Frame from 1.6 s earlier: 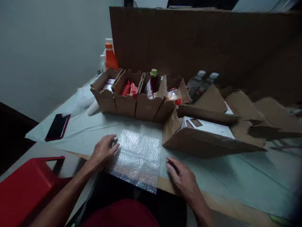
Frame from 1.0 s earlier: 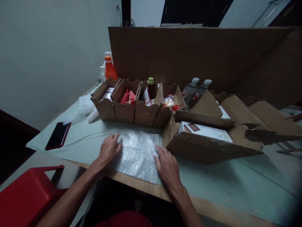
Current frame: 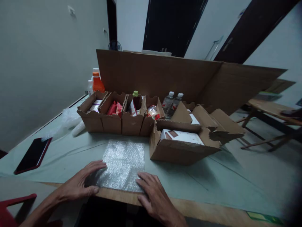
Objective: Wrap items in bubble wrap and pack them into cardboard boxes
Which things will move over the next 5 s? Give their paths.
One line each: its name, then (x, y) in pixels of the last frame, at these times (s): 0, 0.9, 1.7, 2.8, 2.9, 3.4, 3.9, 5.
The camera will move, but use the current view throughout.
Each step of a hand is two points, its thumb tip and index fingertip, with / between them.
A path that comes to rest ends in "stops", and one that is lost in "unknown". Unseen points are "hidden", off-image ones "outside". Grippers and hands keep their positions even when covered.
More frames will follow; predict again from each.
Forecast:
square bubble wrap sheet: (122, 165) (127, 156) (126, 159) (125, 161) (125, 162) (123, 158) (125, 158) (127, 165)
left hand: (98, 186)/(106, 165) (108, 156)/(111, 154) (106, 157)/(106, 158) (121, 142)/(124, 135) (119, 146)/(123, 139) (112, 191)/(124, 171) (117, 165)/(120, 159) (113, 176)/(116, 174)
right hand: (141, 192)/(135, 181) (141, 164)/(145, 152) (142, 165)/(143, 168) (139, 185)/(136, 178) (141, 187)/(135, 176) (129, 177)/(125, 177) (134, 166)/(132, 163) (136, 165)/(132, 167)

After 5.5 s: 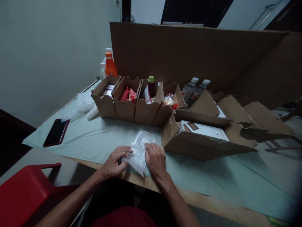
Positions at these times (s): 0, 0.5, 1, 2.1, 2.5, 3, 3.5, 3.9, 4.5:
square bubble wrap sheet: (139, 151) (141, 152) (143, 150) (143, 147) (142, 159) (155, 178) (159, 181) (224, 173) (191, 124)
left hand: (125, 162)/(128, 161) (129, 154)/(131, 154) (133, 152)/(135, 149) (136, 148)/(133, 139) (143, 160)/(137, 146) (149, 185)/(149, 152) (158, 185)/(158, 177) (178, 161)/(182, 139) (180, 138)/(183, 139)
right hand: (147, 148)/(143, 145) (148, 152)/(145, 151) (145, 160)/(142, 154) (146, 154)/(144, 147) (144, 165)/(140, 158) (157, 191)/(153, 164) (164, 189)/(160, 172) (231, 178)/(226, 164) (195, 124)/(195, 121)

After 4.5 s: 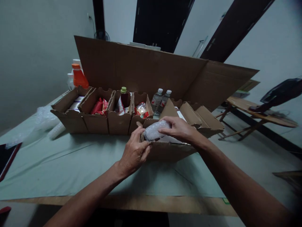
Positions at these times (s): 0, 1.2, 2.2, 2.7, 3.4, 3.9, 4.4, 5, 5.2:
square bubble wrap sheet: (156, 131) (146, 135) (149, 139) (149, 139) (149, 139) (149, 139) (149, 139) hidden hidden
cardboard box with white carton: (170, 143) (166, 146) (172, 146) (162, 145) (156, 145) (160, 143) (164, 127) (161, 114) (161, 114)
left hand: (148, 144)/(151, 145) (147, 143)/(148, 144) (152, 166)/(144, 145) (138, 168)/(128, 145) (153, 198)/(145, 166) (165, 208)/(163, 174) (170, 170)/(166, 148) (162, 176)/(166, 160) (155, 206)/(164, 196)
right hand: (159, 129)/(159, 126) (148, 135)/(144, 134) (180, 162)/(179, 157) (173, 161)/(172, 155) (174, 141)/(176, 131) (174, 140)/(169, 131) unknown

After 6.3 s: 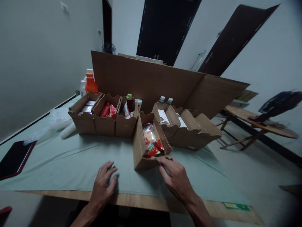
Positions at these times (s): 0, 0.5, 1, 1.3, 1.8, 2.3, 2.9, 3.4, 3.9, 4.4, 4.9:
cardboard box with cracker packet: (150, 143) (173, 171) (169, 147) (167, 147) (173, 142) (172, 143) (168, 143) stops
narrow bubble wrap strip: (68, 131) (68, 131) (68, 131) (68, 131) (68, 131) (68, 131) (68, 131) (69, 127) (82, 151) (131, 179) (139, 201)
left hand: (114, 175)/(117, 170) (136, 167)/(133, 149) (145, 160)/(141, 144) (143, 165)/(140, 150) (146, 168)/(143, 148) (143, 166)/(141, 147) (136, 210)/(141, 202) (69, 132)/(67, 125) (71, 162)/(76, 162) (119, 191)/(126, 172) (109, 220)/(125, 195)
right hand: (160, 162)/(155, 163) (204, 215)/(203, 197) (177, 161)/(178, 154) (172, 164)/(173, 159) (173, 161)/(178, 157) (176, 160)/(180, 156) (143, 187)/(138, 175) unknown

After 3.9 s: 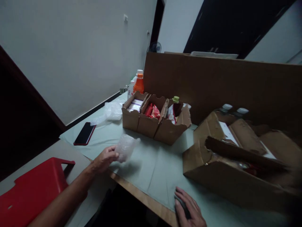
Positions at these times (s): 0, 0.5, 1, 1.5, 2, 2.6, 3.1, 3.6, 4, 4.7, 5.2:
narrow bubble wrap strip: (126, 147) (178, 202) outside outside (165, 186) (160, 179) (161, 178) (162, 190) (162, 189) (167, 176) (161, 181)
left hand: (120, 154)/(122, 155) (168, 211)/(173, 190) outside/(169, 216) (153, 224)/(166, 199) (133, 181)/(145, 175) (142, 178)/(146, 177) (144, 170)/(140, 163) (144, 162)/(148, 152) (161, 162)/(171, 154) (156, 186)/(159, 172) (155, 203)/(164, 198)
right hand: (175, 201)/(173, 193) (196, 220)/(191, 208) outside outside outside (180, 203)/(178, 192) (190, 198)/(191, 196) outside/(191, 202) outside/(158, 213) (187, 224)/(182, 205) (172, 202)/(164, 200)

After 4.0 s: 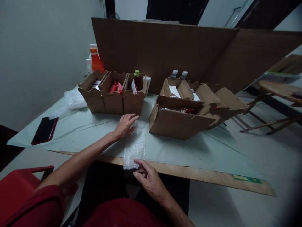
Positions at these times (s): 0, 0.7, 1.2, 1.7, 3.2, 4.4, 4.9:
cardboard box with cracker packet: (180, 119) (180, 119) (180, 119) (180, 119) (180, 119) (185, 124) (182, 119)
narrow bubble wrap strip: (134, 146) (137, 135) (133, 141) (133, 139) (150, 162) (205, 119) (195, 123)
left hand: (131, 128)/(138, 119) (129, 146)/(131, 136) (129, 157)/(134, 151) (128, 146)/(130, 139) (149, 164)/(149, 168) (161, 130)/(167, 127) (162, 125)/(166, 122)
right hand: (136, 174)/(132, 162) (150, 158)/(146, 148) (141, 151)/(136, 152) (140, 150)/(136, 146) (155, 165)/(149, 162) (211, 115)/(208, 115) (200, 122)/(197, 119)

